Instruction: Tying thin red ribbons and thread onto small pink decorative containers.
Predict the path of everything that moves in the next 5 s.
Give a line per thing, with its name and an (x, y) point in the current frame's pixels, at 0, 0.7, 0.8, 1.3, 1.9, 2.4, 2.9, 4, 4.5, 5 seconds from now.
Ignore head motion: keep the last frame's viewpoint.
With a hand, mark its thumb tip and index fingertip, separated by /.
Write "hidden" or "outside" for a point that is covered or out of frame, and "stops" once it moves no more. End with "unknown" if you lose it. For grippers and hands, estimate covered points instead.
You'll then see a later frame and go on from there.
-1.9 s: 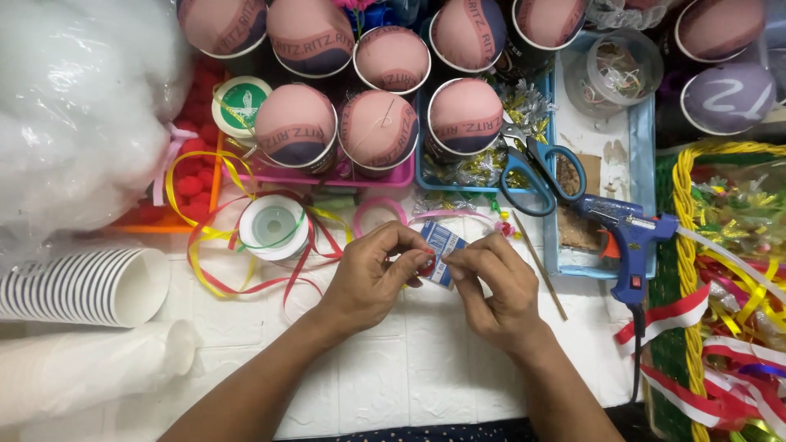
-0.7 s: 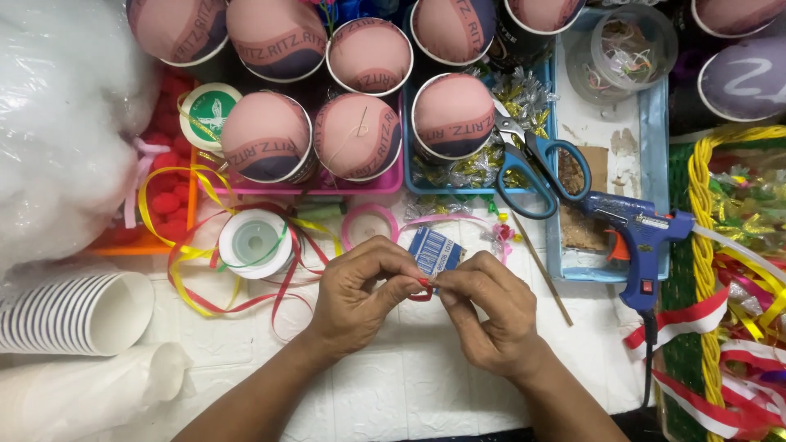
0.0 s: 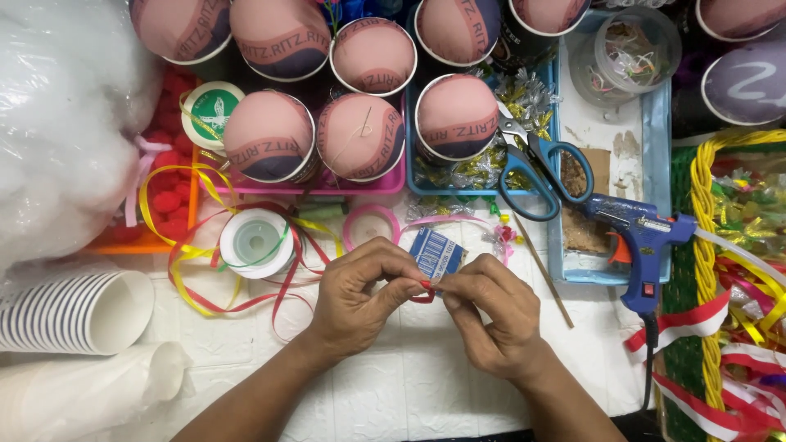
short thin red ribbon: (424, 290) (425, 291) (425, 291) (424, 275) stops
left hand: (417, 283)/(423, 280) (418, 284)/(425, 281) (421, 284)/(425, 282) (419, 269)/(419, 271) (427, 267)/(424, 269) (430, 275)/(427, 273) stops
right hand: (450, 291)/(436, 282) (452, 291)/(439, 285) (450, 290)/(439, 286) (439, 274)/(429, 277) (436, 266)/(431, 271) (435, 271)/(429, 276) stops

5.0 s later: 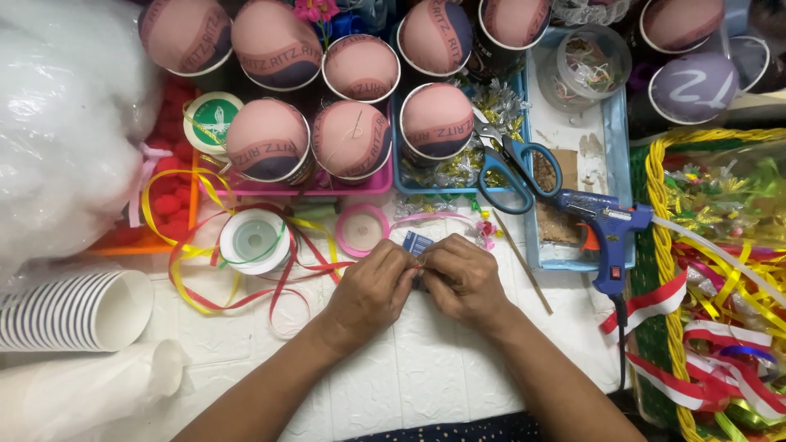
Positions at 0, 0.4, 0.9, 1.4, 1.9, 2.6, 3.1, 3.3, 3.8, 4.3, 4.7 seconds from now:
short thin red ribbon: (416, 264) (417, 264) (415, 261) (406, 277) (411, 277) (389, 253) (378, 250) (378, 247) (366, 262) (372, 275) (386, 280)
sewing needle with white thread: hidden hidden hidden hidden hidden hidden hidden (362, 232) (401, 238) (442, 216) (436, 216)
left hand: (416, 268)/(416, 269) (417, 267)/(417, 267) (411, 263)/(412, 261) (401, 257)/(402, 257) (410, 263)/(411, 261) (376, 240)/(383, 235) (367, 240)/(372, 233) (361, 239)/(367, 232) (355, 244)/(360, 245) (363, 252)/(369, 253) (381, 269)/(382, 265)
right hand: (421, 264)/(420, 271) (422, 264)/(419, 270) (423, 261)/(414, 247) (433, 257)/(423, 264) (429, 258)/(421, 269) (414, 262)/(396, 267) (389, 270)/(370, 243) (393, 250)/(385, 254) (426, 235)/(423, 250) (463, 212)/(448, 209) (431, 223)/(420, 214)

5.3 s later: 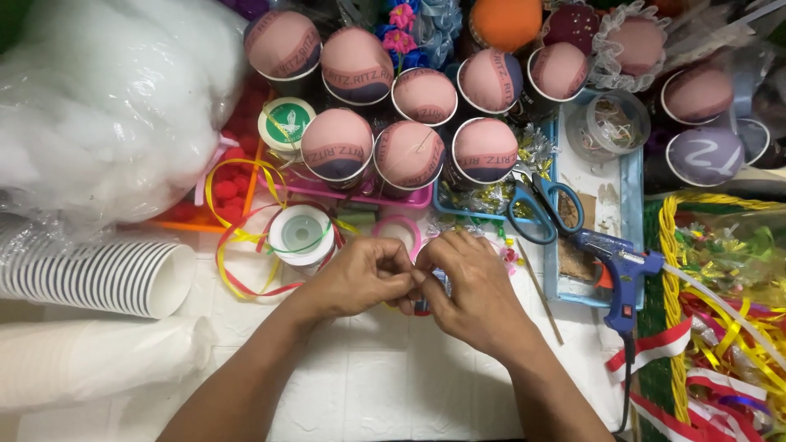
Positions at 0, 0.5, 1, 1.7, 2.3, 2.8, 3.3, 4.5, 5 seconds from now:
short thin red ribbon: (414, 297) (421, 305) (420, 304) (411, 311) (414, 294) (420, 283) (424, 285) (419, 292) (414, 281)
sewing needle with white thread: (466, 234) (460, 233) (538, 240) (570, 233) (449, 260) (428, 280) (422, 268) (536, 244) (565, 242)
left hand: (417, 284)/(415, 282) (420, 287)/(417, 285) (413, 285)/(414, 287) (413, 294)/(413, 296) (407, 273)/(409, 272) (412, 266)/(412, 264) (416, 270)/(417, 266) (414, 271)/(414, 271) (407, 265)/(408, 266)
right hand: (417, 274)/(420, 274) (472, 220)/(471, 224) (562, 205)/(559, 206) (600, 199)/(602, 203) (459, 257)/(459, 261) (434, 281)/(431, 289) (427, 275)/(419, 273) (576, 201)/(576, 194) (611, 199)/(610, 201)

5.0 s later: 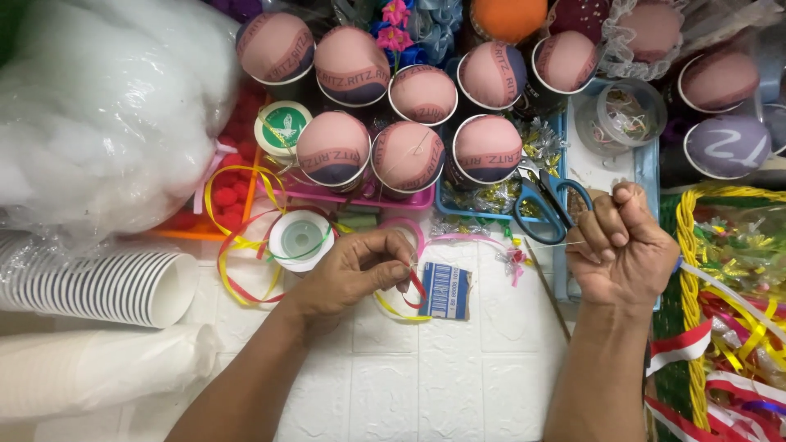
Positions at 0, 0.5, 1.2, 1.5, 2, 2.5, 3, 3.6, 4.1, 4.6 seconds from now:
short thin red ribbon: (416, 286) (416, 313) (430, 294) (422, 280) (425, 270) (423, 267) (420, 272) (421, 277) stops
sewing needle with white thread: (575, 242) (681, 209) (571, 212) (443, 266) (424, 278) (422, 278) (421, 276) (467, 247) (434, 264) (433, 264)
left hand: (409, 270)/(411, 271) (419, 296)/(417, 298) (418, 280)/(420, 280) (417, 266)/(421, 265) (420, 263)/(426, 255) (420, 263)/(426, 257) (417, 254)/(422, 259) (415, 252)/(417, 255) (421, 260)/(424, 264) (420, 261)/(425, 266)
right hand: (624, 197)/(623, 198) (686, 198)/(682, 206) (591, 203)/(589, 209) (455, 268)/(448, 277) (435, 279)/(429, 287) (428, 281)/(424, 291) (431, 282)/(426, 290) (477, 248)/(466, 254) (447, 267)/(435, 267) (449, 266)/(436, 268)

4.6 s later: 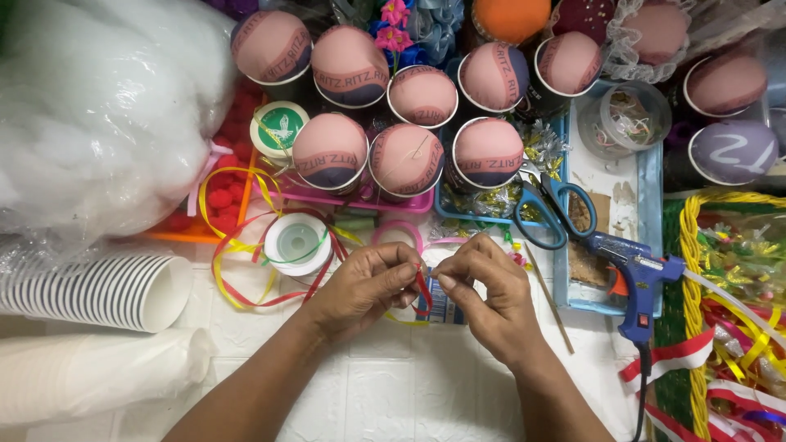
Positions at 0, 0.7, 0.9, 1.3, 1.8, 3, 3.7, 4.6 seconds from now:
short thin red ribbon: (422, 286) (425, 287) (426, 287) (426, 286) (427, 282) (430, 282) (432, 283) (443, 278)
right hand: (446, 274)/(432, 275) (441, 272)/(429, 275) (439, 271)/(428, 275) (439, 273)/(428, 274) (440, 273)/(427, 274) (439, 273)/(436, 283) (437, 275)/(439, 285) (464, 255)/(446, 238)

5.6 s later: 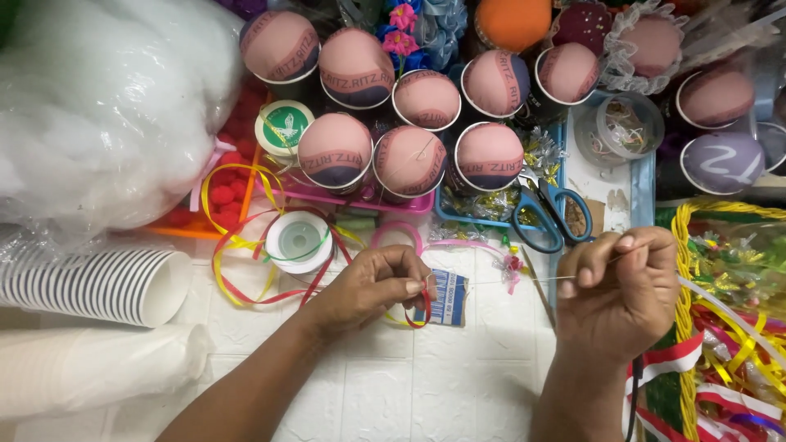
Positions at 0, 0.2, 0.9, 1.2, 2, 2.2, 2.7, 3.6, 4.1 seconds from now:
sewing needle with white thread: (626, 253) (666, 257) (483, 272) (432, 290) (431, 291) (431, 289) (430, 288) stops
right hand: (630, 247)/(625, 252) (675, 252)/(671, 255) (497, 274)/(485, 272) (445, 291)/(440, 295) (439, 291)/(444, 301) (440, 290)/(446, 302) (438, 291)/(440, 300) (443, 287)/(442, 292) (444, 290)/(440, 290)

